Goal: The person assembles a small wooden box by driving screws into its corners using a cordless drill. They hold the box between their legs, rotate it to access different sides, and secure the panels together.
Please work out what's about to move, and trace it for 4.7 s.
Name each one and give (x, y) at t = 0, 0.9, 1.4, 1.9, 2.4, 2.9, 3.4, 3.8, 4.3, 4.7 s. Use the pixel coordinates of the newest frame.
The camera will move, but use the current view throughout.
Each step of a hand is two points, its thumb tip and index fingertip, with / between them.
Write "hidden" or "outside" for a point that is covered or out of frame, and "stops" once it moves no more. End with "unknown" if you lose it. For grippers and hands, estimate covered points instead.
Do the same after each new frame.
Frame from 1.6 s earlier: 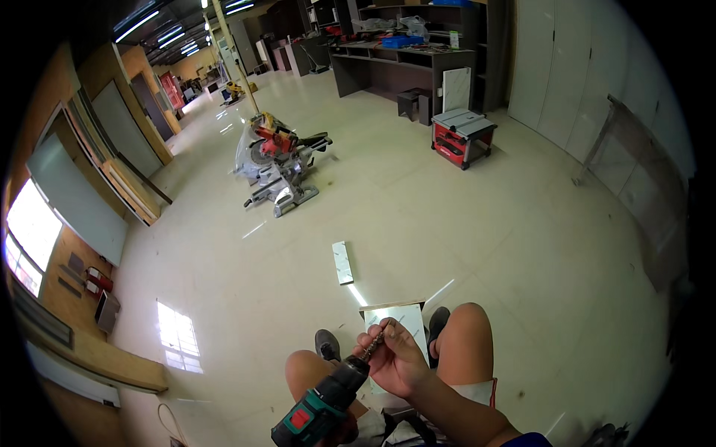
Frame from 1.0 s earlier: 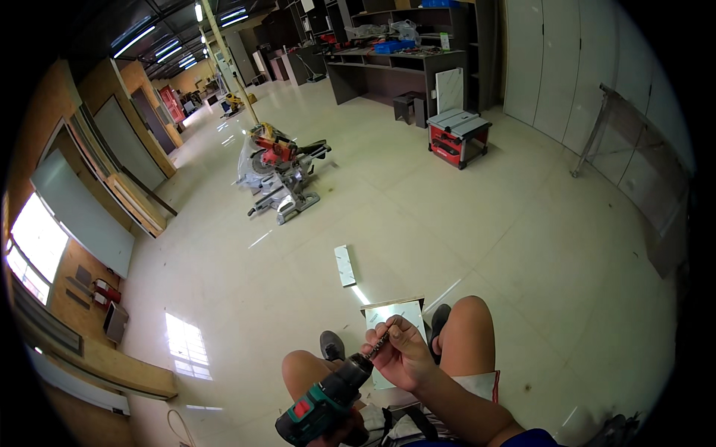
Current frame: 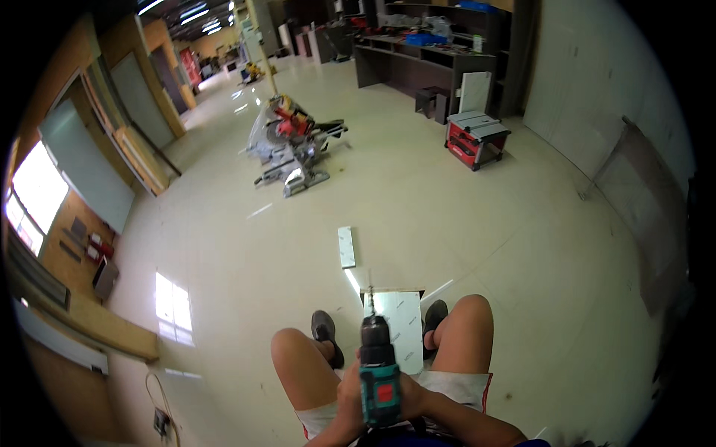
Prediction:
teal and black cordless drill: (379, 378) (436, 308) (417, 301) (414, 298) (412, 307) (419, 316) (418, 315) (420, 316) stops
left hand: (383, 382)/(373, 365) (353, 337)/(357, 338) (378, 322)/(397, 328) (382, 323)/(394, 322) stops
right hand: (371, 417)/(366, 366) (414, 326)/(413, 307) (405, 317)/(402, 318) (399, 316)/(403, 311) (399, 323)/(399, 319) (411, 335)/(402, 327) (408, 333)/(405, 327) (411, 333)/(406, 327) (416, 333)/(407, 326) (421, 336)/(409, 330)

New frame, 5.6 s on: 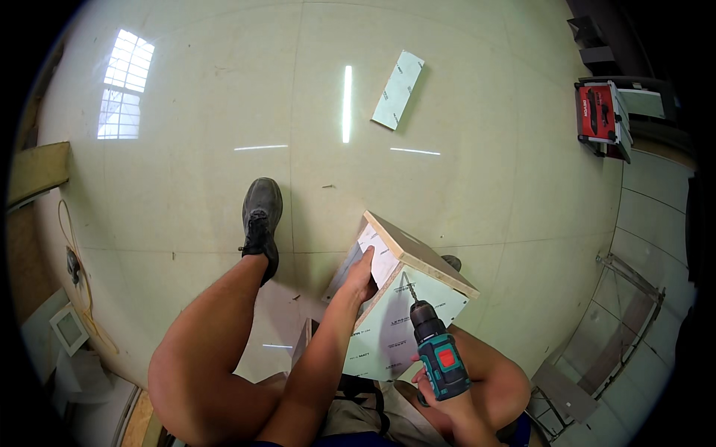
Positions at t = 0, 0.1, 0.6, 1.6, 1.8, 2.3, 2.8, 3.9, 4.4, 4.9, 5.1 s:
teal and black cordless drill: (440, 359) (441, 357) (460, 343) (473, 346) (473, 347) (469, 347) (460, 350) (474, 341) stops
left hand: (373, 246)/(384, 250) (374, 246)/(385, 250) (375, 247)/(389, 252) (382, 250)/(395, 254) (382, 250)/(396, 254) (381, 248)/(396, 256) (381, 249)/(396, 255) (388, 246)/(397, 253) stops
right hand: (424, 378)/(418, 359) (425, 378)/(420, 358) (440, 374)/(436, 357) (449, 373)/(452, 360) (454, 373)/(454, 358) (445, 376)/(446, 361) (440, 373)/(439, 363) (456, 365)/(455, 352) (451, 367)/(453, 357) (445, 369)/(452, 360) (442, 369)/(449, 359)

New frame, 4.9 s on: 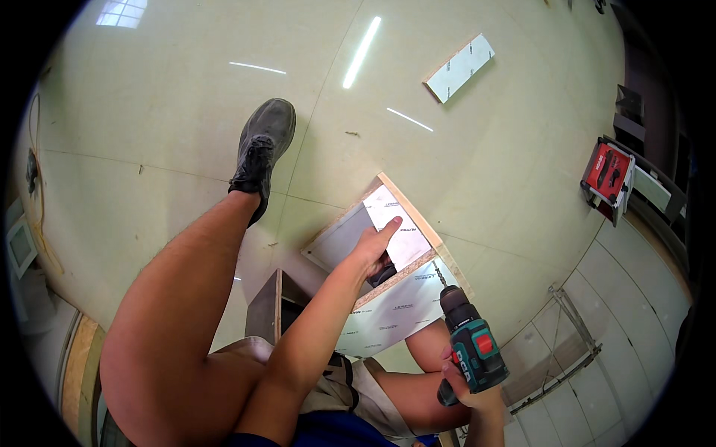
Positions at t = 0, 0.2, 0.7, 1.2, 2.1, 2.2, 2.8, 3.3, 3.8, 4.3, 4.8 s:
teal and black cordless drill: (472, 345) (472, 345) (469, 345) (469, 348) (469, 351) (471, 352) (470, 359) (468, 360) (468, 360) (466, 363) (468, 370)
right hand: (443, 366)/(450, 358) (441, 365)/(449, 357) (440, 364)/(445, 355) (441, 361)/(455, 351) (443, 362)/(446, 354) (444, 362)/(447, 356) (445, 372)/(453, 359) (441, 373)/(449, 359) (443, 373)/(449, 362) (438, 372)/(450, 361) (443, 383)/(450, 372)

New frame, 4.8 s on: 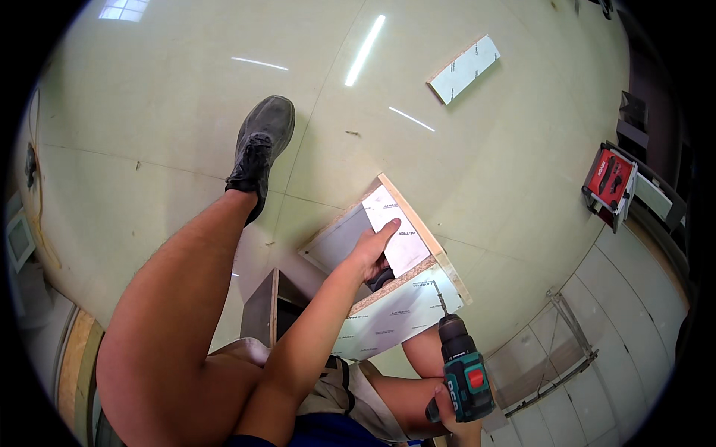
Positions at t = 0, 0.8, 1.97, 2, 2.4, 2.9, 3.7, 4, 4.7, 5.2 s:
teal and black cordless drill: (464, 377) (461, 370) (449, 361) (449, 362) (459, 358) (462, 356) (478, 354) stops
left hand: (398, 220)/(400, 228) (397, 217)/(401, 227) (384, 217)/(388, 222) (383, 216)/(388, 222) (383, 217)/(390, 222) (389, 218)/(392, 226) (396, 218)/(397, 224) stops
right hand: (438, 390)/(446, 378) (434, 382)/(450, 366) (430, 391)/(465, 329) (429, 390)/(464, 329) (434, 388)/(468, 328) (450, 379)/(461, 339) (456, 377)/(462, 368) (454, 375)/(457, 367) stops

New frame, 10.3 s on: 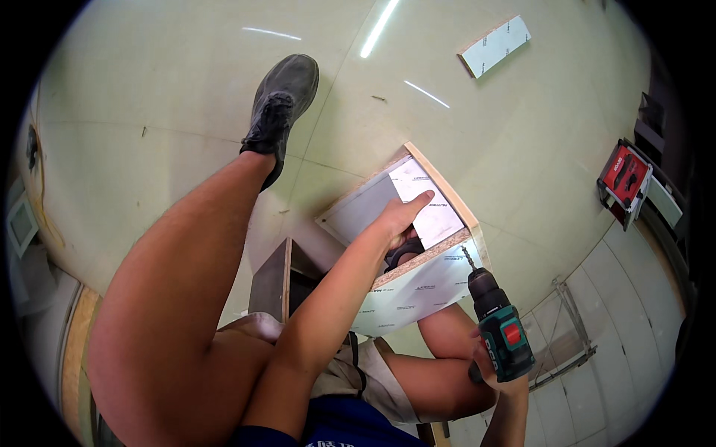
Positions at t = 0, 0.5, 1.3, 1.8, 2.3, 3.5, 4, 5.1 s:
left hand: (432, 194)/(429, 202) (432, 193)/(429, 200) (431, 194)/(428, 201) (428, 191)/(427, 202) (410, 163)/(415, 173) (394, 159)/(401, 168) (394, 158)/(411, 162) (392, 158)/(405, 162)

